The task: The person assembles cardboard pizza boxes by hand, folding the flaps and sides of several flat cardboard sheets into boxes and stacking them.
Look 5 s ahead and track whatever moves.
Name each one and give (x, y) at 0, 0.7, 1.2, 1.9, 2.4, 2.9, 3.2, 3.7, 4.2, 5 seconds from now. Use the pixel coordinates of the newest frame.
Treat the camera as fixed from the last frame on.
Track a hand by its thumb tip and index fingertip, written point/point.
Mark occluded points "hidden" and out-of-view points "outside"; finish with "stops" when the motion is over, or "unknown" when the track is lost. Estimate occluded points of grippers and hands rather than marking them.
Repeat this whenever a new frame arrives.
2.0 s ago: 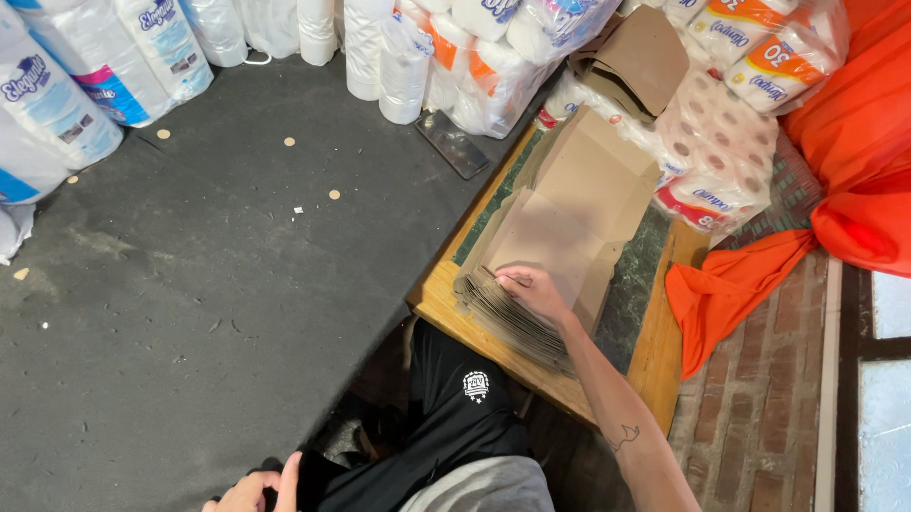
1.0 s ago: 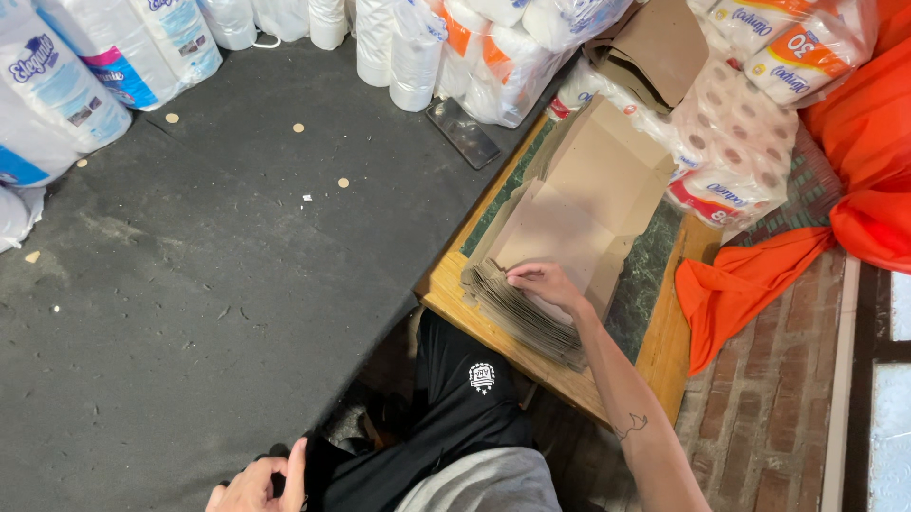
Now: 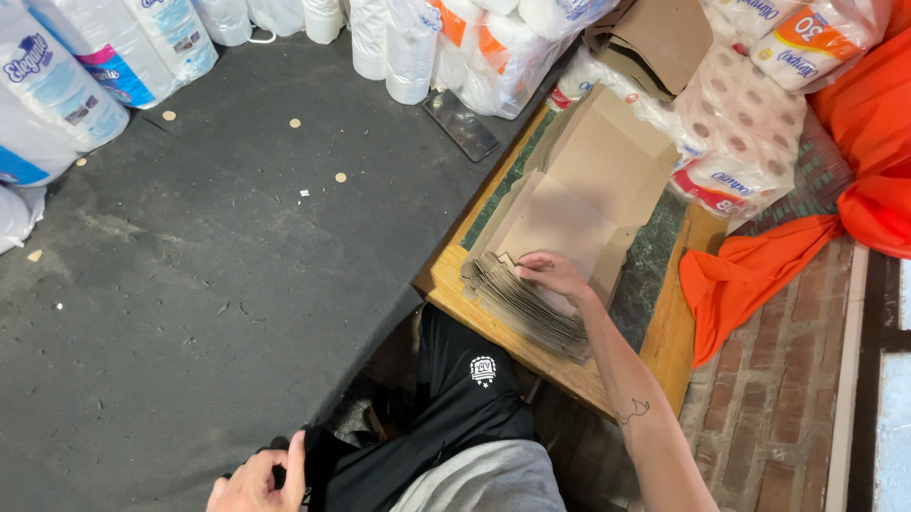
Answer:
brown cardboard pizza box: (589, 196) (597, 188) (589, 186) (600, 178) (599, 196) (616, 177) (650, 184) (640, 292) (537, 274) (214, 352)
left hand: (296, 436)/(288, 480) (299, 433)/(290, 473) (293, 430)/(288, 475) (288, 427)/(288, 476) (514, 327)/(498, 340) (522, 301)/(523, 310) (517, 294)/(518, 308) (492, 245)/(556, 256) (369, 274)/(380, 281) (265, 482)/(259, 461)
right hand: (517, 271)/(517, 263) (549, 245)/(542, 264) (536, 258)/(528, 254) (574, 246)/(567, 250) (526, 283)/(526, 265) (564, 269)/(569, 256) (639, 236)/(638, 231) (885, 435)/(843, 406) unknown

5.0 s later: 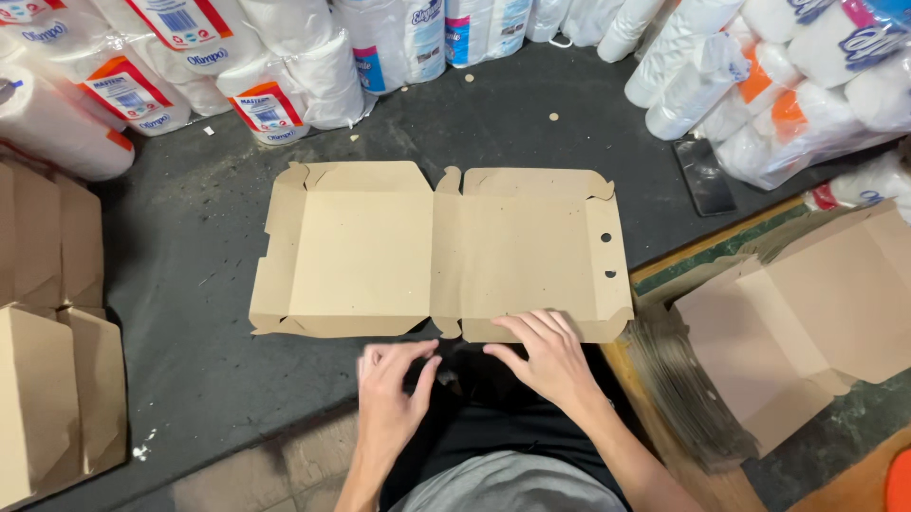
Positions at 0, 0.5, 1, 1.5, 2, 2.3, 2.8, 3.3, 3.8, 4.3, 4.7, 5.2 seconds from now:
brown cardboard pizza box: (444, 253) (451, 252) (458, 241) (503, 224) (501, 225) (494, 223) (497, 221) (412, 273) (418, 240) stops
left hand: (434, 361)/(437, 344) (446, 318)/(456, 314) (469, 318)/(485, 309) (419, 328)/(422, 308) (366, 339)/(368, 323) (361, 327)/(365, 319) (402, 311)/(400, 300) (335, 310)/(359, 286) (397, 333)/(409, 308) (476, 318)/(453, 313) (475, 306)/(454, 306) (473, 314)/(458, 304)
right hand: (489, 351)/(497, 327) (510, 314)/(506, 307) (514, 314)/(506, 306) (559, 270)/(546, 270) (441, 333)/(441, 300) (416, 309)/(425, 306) (425, 311)/(428, 309) (448, 376)/(452, 384) (509, 353)/(511, 313) (561, 345)/(567, 336) (582, 323)/(580, 315) (541, 309)/(534, 296)

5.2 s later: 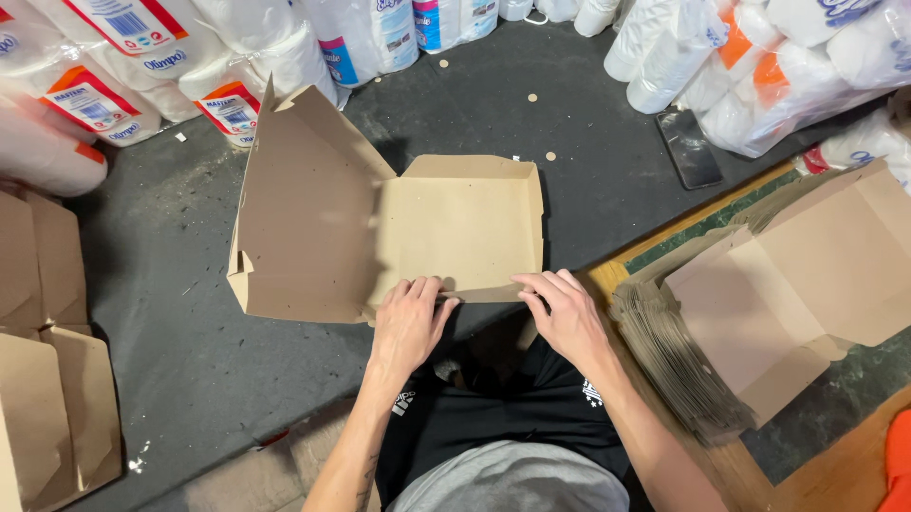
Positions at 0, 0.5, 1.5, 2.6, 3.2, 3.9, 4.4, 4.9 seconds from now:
brown cardboard pizza box: (387, 235) (441, 231) (422, 221) (396, 190) stops
left hand: (455, 303)/(439, 294) (390, 324)/(389, 320) (373, 324)/(376, 315) (457, 340)/(468, 323) (324, 364)/(331, 362) (349, 333)/(349, 325) stops
right hand: (522, 294)/(514, 281) (584, 263)/(581, 252) (428, 300)/(431, 299) (498, 318)/(498, 319) (494, 317)/(496, 316) (476, 313)/(471, 301) (468, 317)/(454, 285) (382, 336)/(385, 325)

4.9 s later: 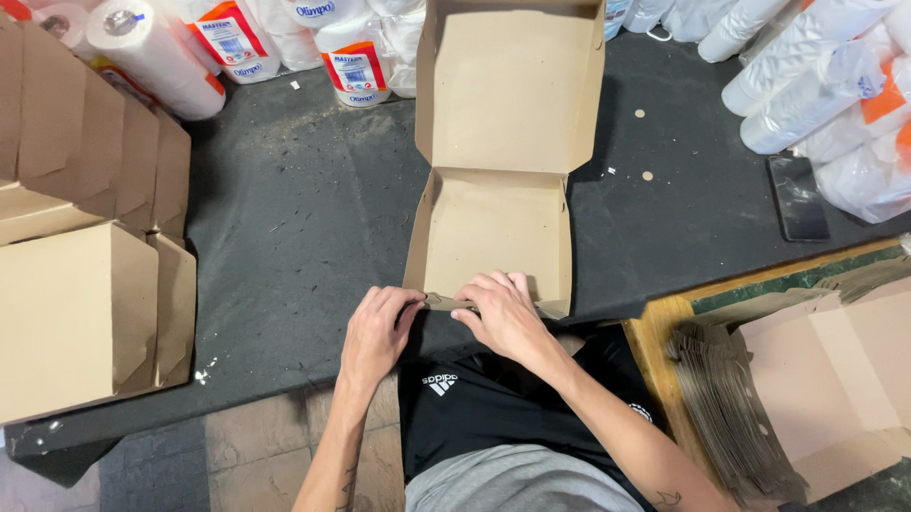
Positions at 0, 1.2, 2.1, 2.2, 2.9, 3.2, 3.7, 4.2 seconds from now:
brown cardboard pizza box: (500, 174) (496, 174) (500, 172) (501, 171) (505, 175) (498, 237) (501, 241) (419, 269)
left hand: (420, 307)/(424, 302) (431, 305)/(425, 302) (434, 304)/(437, 297) (429, 303)/(434, 291) (425, 307)/(433, 298) (379, 289)/(409, 272) (444, 281)/(423, 276) (416, 339)/(388, 334)
right hand: (455, 316)/(458, 306) (457, 313)/(454, 310) (473, 318)/(472, 304) (476, 312)/(478, 293) (579, 205)/(592, 169) (601, 256)/(598, 239) (559, 267)/(572, 243) (487, 335)/(490, 283)

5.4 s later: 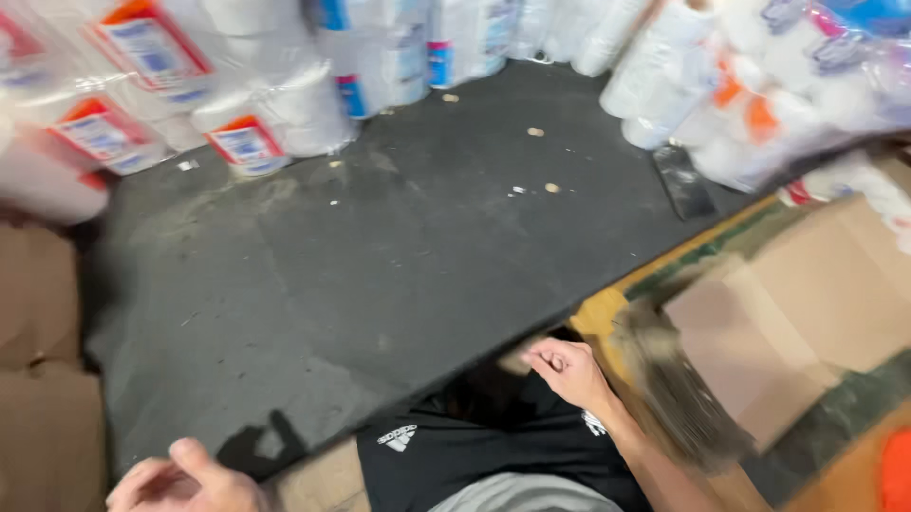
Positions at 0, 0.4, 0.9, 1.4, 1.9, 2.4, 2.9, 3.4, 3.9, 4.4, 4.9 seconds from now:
brown cardboard pizza box: (783, 320) (783, 320) (783, 303) (830, 308) (849, 323) (568, 313) (445, 244) (468, 253) (469, 255) (474, 242) (484, 242)
left hand: (182, 448)/(170, 479) (498, 372)/(500, 369) (472, 351)/(468, 346) (474, 346)/(470, 348) (476, 347)/(472, 350) (462, 368)/(480, 386) (508, 364)/(523, 356) (464, 334)/(466, 326) (490, 313)/(494, 309) (484, 320)/(487, 309) (361, 376)/(362, 355)
right hand: (529, 355)/(533, 360) (678, 332)/(704, 322) (688, 297)/(717, 284) (796, 327)/(793, 299) outside/(863, 412) (614, 501)/(599, 478) (557, 345)/(544, 350) (524, 317)/(528, 316) (535, 313)/(529, 298) (529, 311)/(522, 307) (501, 323)/(493, 320)

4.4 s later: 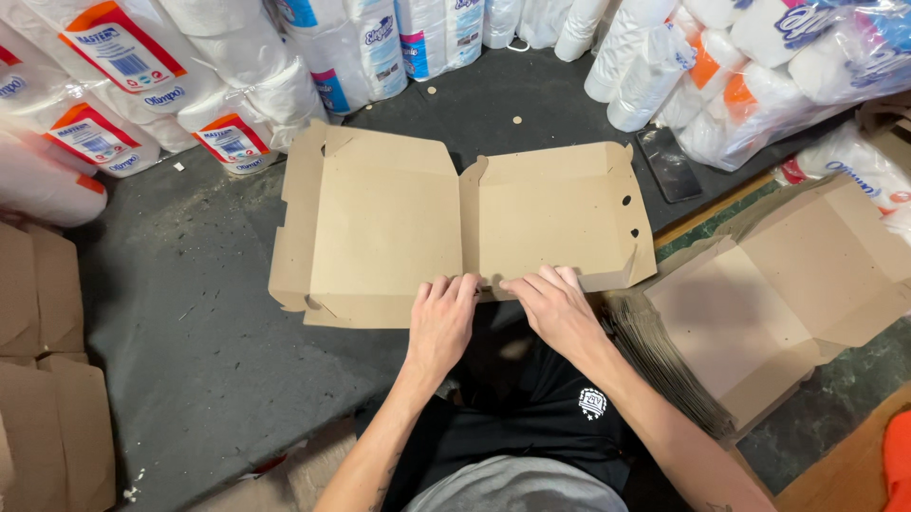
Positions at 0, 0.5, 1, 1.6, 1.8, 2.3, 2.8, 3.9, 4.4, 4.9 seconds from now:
brown cardboard pizza box: (467, 228) (466, 232) (457, 231) (457, 235) (425, 269) (407, 246) (418, 239) (443, 242) (430, 233) (410, 234)
left hand: (472, 302)/(474, 290) (351, 356)/(353, 336) (325, 342)/(327, 333) (362, 331)/(344, 318) (329, 331)/(330, 325) (372, 346)/(387, 320) (470, 314)/(445, 307) (409, 327)/(407, 323) (400, 299)/(402, 313) (394, 292)/(397, 308)
right hand: (514, 293)/(508, 289) (489, 306)/(481, 302) (403, 315)/(403, 316) (409, 327)/(394, 329) (402, 382)/(399, 386) (538, 274)/(524, 268) (550, 347)/(551, 342) (549, 286)/(545, 276) (454, 296)/(463, 296) (452, 296)/(462, 296)

